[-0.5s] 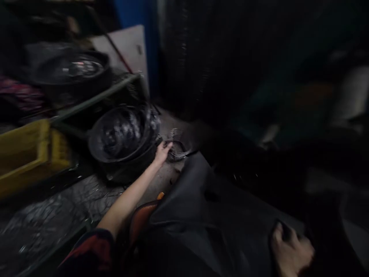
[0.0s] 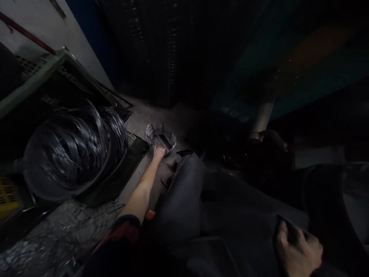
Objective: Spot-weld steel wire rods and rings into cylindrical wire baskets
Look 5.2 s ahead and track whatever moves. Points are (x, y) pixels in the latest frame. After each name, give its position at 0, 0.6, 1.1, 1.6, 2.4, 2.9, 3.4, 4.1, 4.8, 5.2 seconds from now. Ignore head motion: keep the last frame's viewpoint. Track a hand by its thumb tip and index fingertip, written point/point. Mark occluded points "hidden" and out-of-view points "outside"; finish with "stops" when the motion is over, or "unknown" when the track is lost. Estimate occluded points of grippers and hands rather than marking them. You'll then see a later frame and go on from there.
round wire basket frame: (160, 138) (162, 143) (171, 146) (240, 206) (232, 202) (281, 232) (270, 235) stops
pair of curved steel wires: hidden hidden hidden hidden hidden outside hidden outside outside (362, 206)
left hand: (170, 148)/(168, 145) (145, 134)/(144, 135) (135, 140)/(131, 149) unknown
right hand: (281, 222)/(283, 226) (282, 224)/(283, 219) (281, 221)/(283, 214) (320, 244)/(315, 229) outside unknown

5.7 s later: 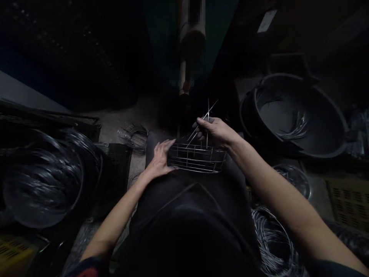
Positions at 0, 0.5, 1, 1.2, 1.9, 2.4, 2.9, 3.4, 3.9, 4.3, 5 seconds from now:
round wire basket frame: (196, 158) (194, 129) (190, 118) (189, 116) (187, 112) (186, 112) (181, 110) (180, 109) (183, 117) (200, 161) (195, 170)
pair of curved steel wires: (205, 123) (202, 90) (191, 89) (188, 89) (186, 91) (197, 87) (183, 85) (183, 85) (192, 89) (218, 92) (193, 117)
left hand: (182, 169)/(174, 139) (185, 137)/(170, 101) (183, 125)/(162, 87) (182, 123)/(161, 83) (181, 117)/(162, 75) (177, 118)/(156, 73) (170, 116)/(148, 72) (169, 115)/(147, 70) (169, 124)/(156, 83) (196, 184)/(213, 176) (207, 128)/(217, 125)
right hand: (193, 117)/(196, 126) (194, 77)/(198, 87) (183, 69)/(191, 78) (182, 67)/(190, 77) (181, 64)/(191, 75) (196, 63)/(198, 70) (183, 62)/(192, 69) (182, 62)/(189, 67) (191, 66)/(194, 66) (231, 129)/(234, 121) (212, 133)/(207, 134)

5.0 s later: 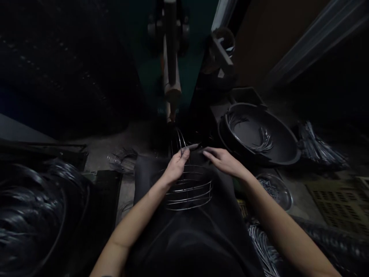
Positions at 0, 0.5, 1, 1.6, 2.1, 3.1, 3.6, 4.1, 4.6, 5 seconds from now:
round wire basket frame: (188, 189) (182, 187) (185, 185) (187, 162) (182, 141) (177, 136) (174, 136) (170, 135) (175, 142) (188, 149)
pair of curved steel wires: (181, 141) (185, 144) (190, 143) (187, 126) (182, 114) (179, 118) (176, 115) (168, 114) (181, 116) (188, 133)
left hand: (193, 149)/(200, 146) (170, 140)/(169, 132) (178, 157)/(178, 145) (180, 172)/(160, 146) (177, 147)/(155, 121) (173, 140)/(153, 109) (166, 140)/(142, 111) (163, 138)/(138, 109) (164, 152)/(153, 123) (177, 147)/(181, 146)
right hand: (198, 152)/(194, 154) (183, 177)/(185, 182) (188, 172)/(188, 174) (178, 130)/(182, 130) (171, 110)/(178, 111) (171, 104)/(178, 107) (171, 99)/(178, 103) (168, 99)/(175, 103) (185, 94)/(186, 97) (173, 159)/(171, 162)

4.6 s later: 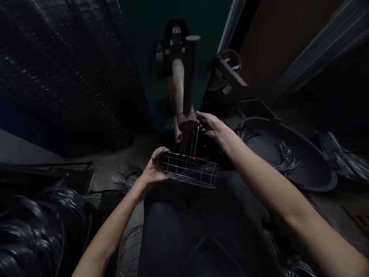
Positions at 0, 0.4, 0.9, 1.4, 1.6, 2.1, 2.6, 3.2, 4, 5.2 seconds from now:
round wire basket frame: (188, 169) (204, 178) (220, 225) outside (213, 270) (214, 262) (216, 271) (220, 265) (218, 254) (241, 265)
pair of curved steel wires: (193, 138) (202, 158) (219, 171) (208, 171) (196, 165) (192, 160) (185, 149) (184, 145) (188, 142) (234, 160)
left hand: (175, 180)/(163, 149) (192, 178)/(195, 174) (189, 177)/(189, 183) (186, 177)/(186, 174) (178, 172)/(179, 162) (179, 168)/(182, 158) (177, 156)/(175, 153) (176, 149)/(175, 148) (176, 149)/(174, 148) unknown
right hand: (195, 115)/(197, 118) (186, 190)/(184, 193) (258, 182)/(238, 168) (237, 188)/(228, 183) (223, 178)/(213, 167) (212, 165)/(200, 155) (206, 156)/(193, 145) (202, 149)/(194, 144) (200, 146)/(199, 144) (272, 188)/(262, 191)

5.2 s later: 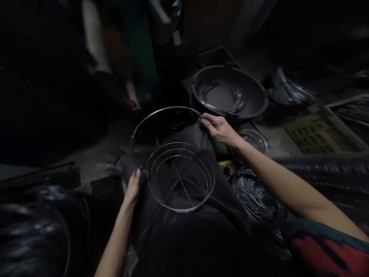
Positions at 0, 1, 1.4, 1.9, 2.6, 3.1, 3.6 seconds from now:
round wire basket frame: (180, 177) (134, 146) (128, 149) (122, 149) (115, 148) (117, 151) (113, 149)
pair of curved steel wires: (167, 109) (148, 119) (142, 120) (135, 118) (129, 119) (128, 120) (122, 119)
small steel wire piece: hidden hidden (154, 121) (136, 116) (131, 114) (130, 113) (124, 110)
right hand: (194, 121)/(194, 127) (240, 137)/(237, 137) (155, 121)/(159, 123) (133, 117)/(140, 118) (132, 116)/(135, 113) (133, 113)/(135, 113) (118, 125)/(127, 126)

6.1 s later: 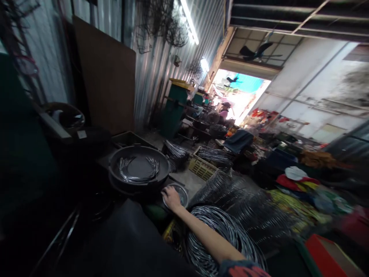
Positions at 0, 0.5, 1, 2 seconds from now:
pair of curved steel wires: hidden hidden (45, 249) (5, 272)
small steel wire piece: hidden hidden (124, 215) outside
right hand: (160, 198)/(159, 195) (176, 203)/(175, 199) (123, 215)/(122, 215) outside/(1, 267)

